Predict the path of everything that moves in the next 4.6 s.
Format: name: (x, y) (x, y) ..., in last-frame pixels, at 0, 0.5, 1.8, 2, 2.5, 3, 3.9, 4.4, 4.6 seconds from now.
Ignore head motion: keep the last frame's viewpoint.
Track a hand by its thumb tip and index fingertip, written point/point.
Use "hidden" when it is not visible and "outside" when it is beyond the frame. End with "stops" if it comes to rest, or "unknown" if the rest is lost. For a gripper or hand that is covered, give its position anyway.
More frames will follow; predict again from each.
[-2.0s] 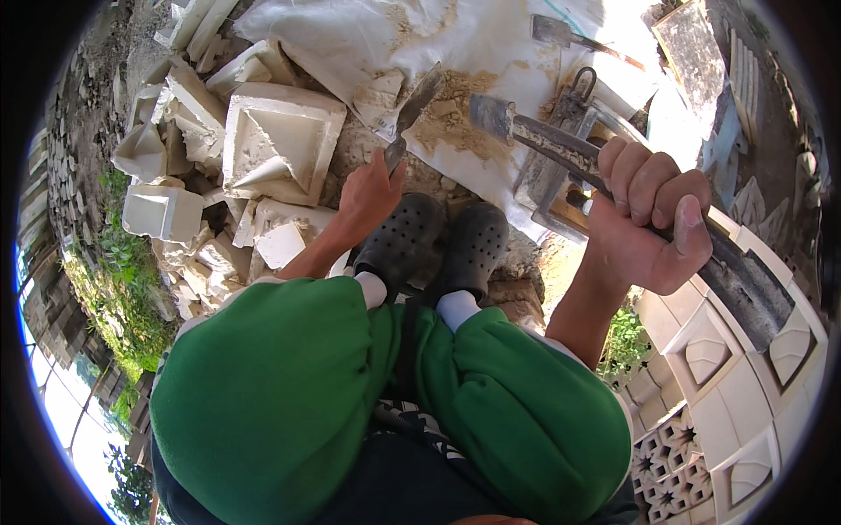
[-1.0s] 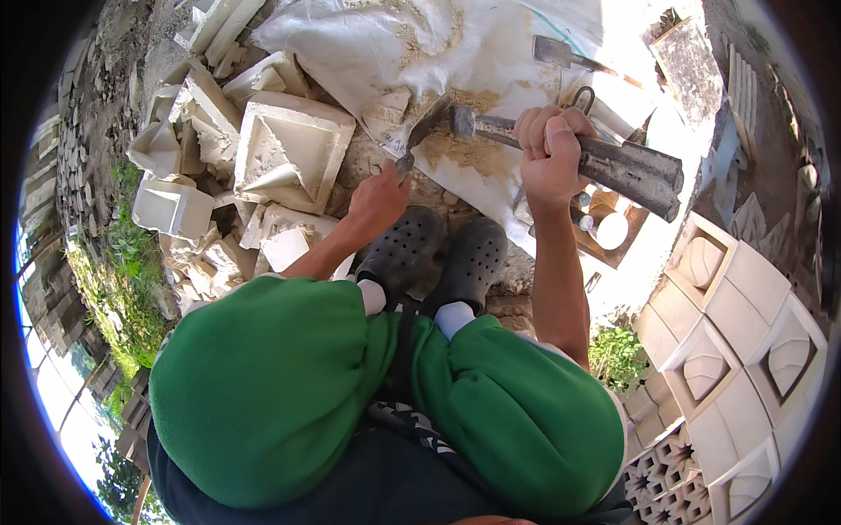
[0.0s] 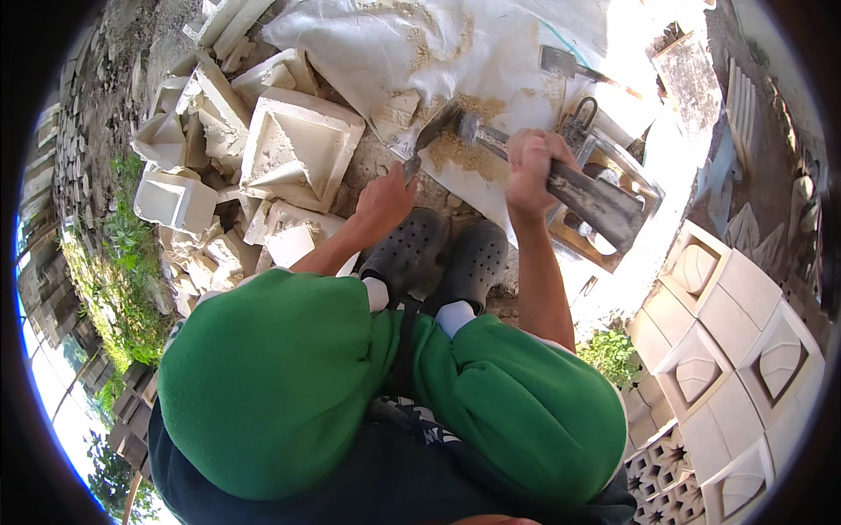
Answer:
pointed metal trowel: (424, 139) (415, 139) (420, 141) (421, 141) (420, 143) (423, 147) (418, 139) (410, 150) (428, 149)
heavy metal tamper with square head: (552, 175) (615, 202) (550, 172) (588, 175) (553, 171) (555, 183) (576, 192) (601, 231) (572, 222)
left hand: (414, 181)/(395, 178) (410, 184)/(390, 179) (414, 186)/(395, 181) (413, 184)/(394, 179) (414, 184)/(394, 180) (414, 189)/(395, 183) (408, 186)/(389, 181) (401, 197)/(382, 188) (418, 193)/(400, 186)
right hand: (562, 153)/(561, 183) (613, 163)/(608, 197) (534, 132)/(537, 157) (588, 145)/(588, 172) (536, 142)/(537, 168) (535, 147)/(540, 174) (566, 159)/(567, 188) (607, 209)/(600, 232) (568, 196)/(565, 217)

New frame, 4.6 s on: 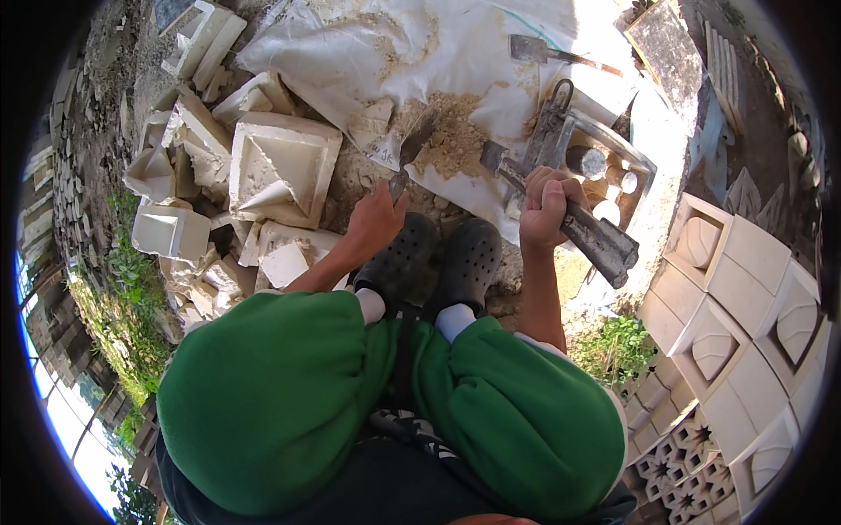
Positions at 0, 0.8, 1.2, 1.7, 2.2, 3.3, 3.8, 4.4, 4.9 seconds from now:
heavy metal tamper with square head: (560, 207) (512, 174) (523, 170) (527, 172) (590, 151) (539, 137) (535, 125) (496, 134) (494, 116)
left hand: (404, 196)/(386, 192) (400, 193)/(381, 190) (401, 191)/(381, 188) (397, 192)/(378, 190) (396, 191)/(377, 187) (400, 187)/(395, 200) (410, 189)/(397, 192) stops
right hand: (551, 180)/(551, 202) (489, 142)/(496, 168) (507, 141)/(514, 168) (513, 142)/(520, 169) (550, 110)/(566, 147) (535, 104)/(534, 142) (522, 86)/(522, 135) (480, 96)/(481, 125) (475, 88)/(478, 117)

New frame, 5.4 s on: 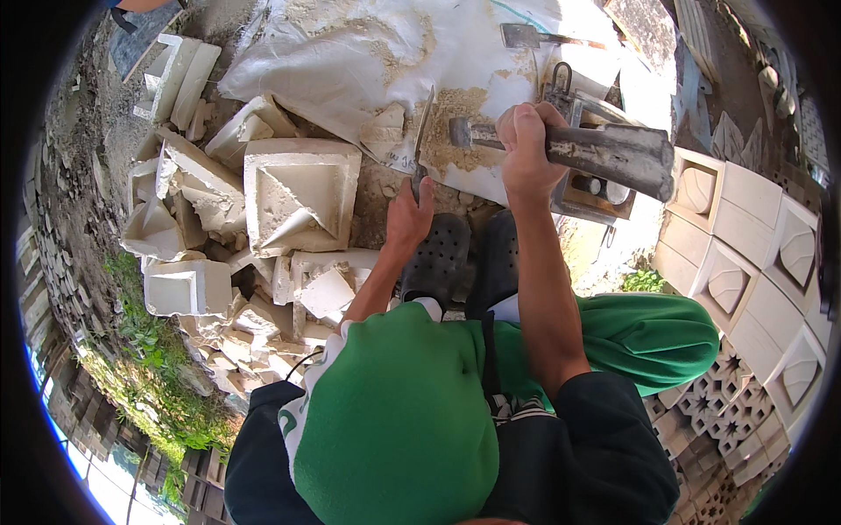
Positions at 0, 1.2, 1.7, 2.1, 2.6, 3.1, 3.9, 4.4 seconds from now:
pointed metal trowel: (422, 135) (421, 137) (405, 116) (378, 25) (433, 62) (414, 104) (412, 146) (423, 154)
heavy metal tamper with square head: (559, 144) (550, 161) (543, 148) (557, 109) (560, 138) (564, 162) (537, 149) (570, 150)
left hand: (428, 183)/(418, 189) (424, 174)/(409, 184) (401, 159)/(388, 175) (342, 60)/(296, 82) (444, 105)/(437, 138) (424, 135)/(414, 157) (421, 177)/(402, 194) (428, 188)/(404, 200)
right hand: (520, 106)/(519, 138) (544, 127)/(537, 149) (515, 117)/(518, 144) (540, 83)/(543, 107) (575, 107)/(563, 114) (582, 139)/(587, 167) (537, 124)/(537, 144) (558, 118)/(560, 145)

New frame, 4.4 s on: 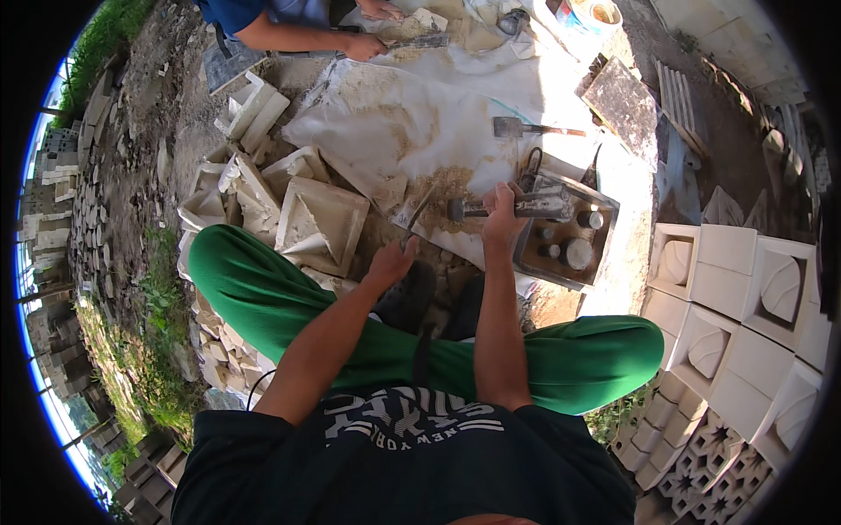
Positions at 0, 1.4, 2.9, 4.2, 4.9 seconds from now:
heavy metal tamper with square head: (510, 206) (493, 193) (504, 203) (508, 158) (497, 167)
right hand: (501, 182)/(501, 203) (485, 174)/(488, 190) (501, 180)/(498, 199) (481, 139)/(484, 157) (480, 150)/(479, 159)

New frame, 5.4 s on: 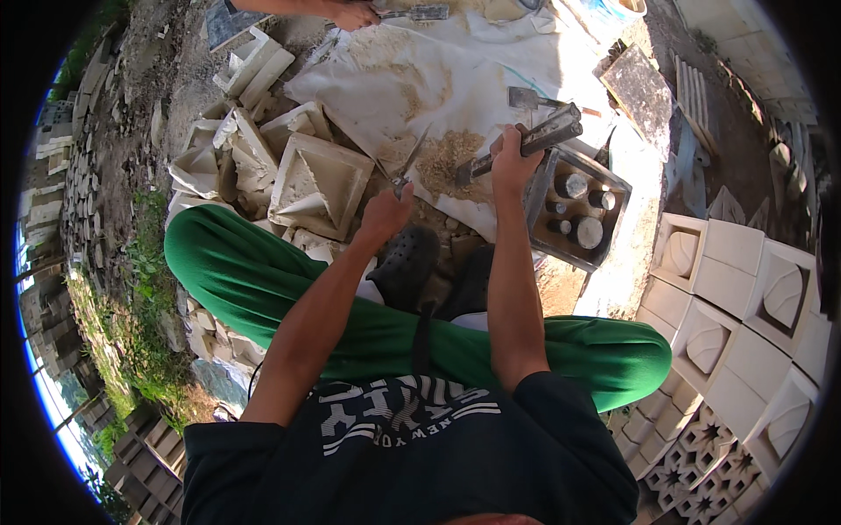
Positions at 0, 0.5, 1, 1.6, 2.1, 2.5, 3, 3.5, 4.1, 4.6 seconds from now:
pointed metal trowel: (410, 160) (413, 177) (419, 180) (420, 182) (415, 169) (424, 174) (430, 172) stops
heavy metal tamper with square head: (519, 147) (539, 196) (523, 173) (531, 189) (547, 199) (546, 201) (548, 202) (538, 163) (538, 181) (538, 180)
left hand: (411, 187)/(393, 203) (421, 208)/(404, 218) (419, 204)/(408, 221) (422, 209)/(406, 221) (414, 196)/(405, 217) (418, 199)/(401, 217) (425, 200)/(408, 224) (428, 199)/(412, 217) stops
right hand: (507, 125)/(503, 132) (536, 170)/(530, 177) (510, 148)/(510, 162) (528, 167)/(520, 179) (546, 177)/(540, 189) (545, 179)/(540, 195) (535, 177)/(532, 199) (517, 139)/(520, 161) (526, 152)/(521, 170) (522, 152)/(520, 170)

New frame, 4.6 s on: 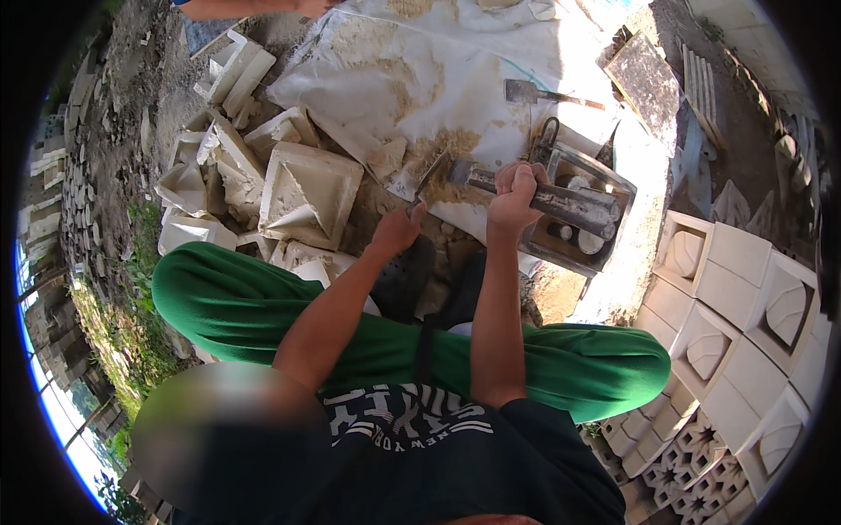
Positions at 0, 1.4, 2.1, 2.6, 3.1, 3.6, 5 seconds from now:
pointed metal trowel: (424, 180) (423, 167) (431, 153) (433, 162) (434, 164) (427, 163) (423, 164)
heavy metal tamper with square head: (534, 193) (539, 178) (539, 165) (520, 179) (510, 172) (534, 172) (505, 178)
left hand: (421, 207)/(404, 220) (422, 193)/(405, 205) (429, 179)/(411, 189) (430, 192)/(409, 200) (428, 191)/(405, 203) (425, 191)/(408, 206) (425, 188)/(417, 210)
right hand: (517, 162)/(514, 182) (531, 153)/(529, 172) (526, 140)/(524, 157) (519, 156)/(515, 174) (498, 148)/(494, 166) (511, 142)/(510, 161) (507, 148)/(512, 174)

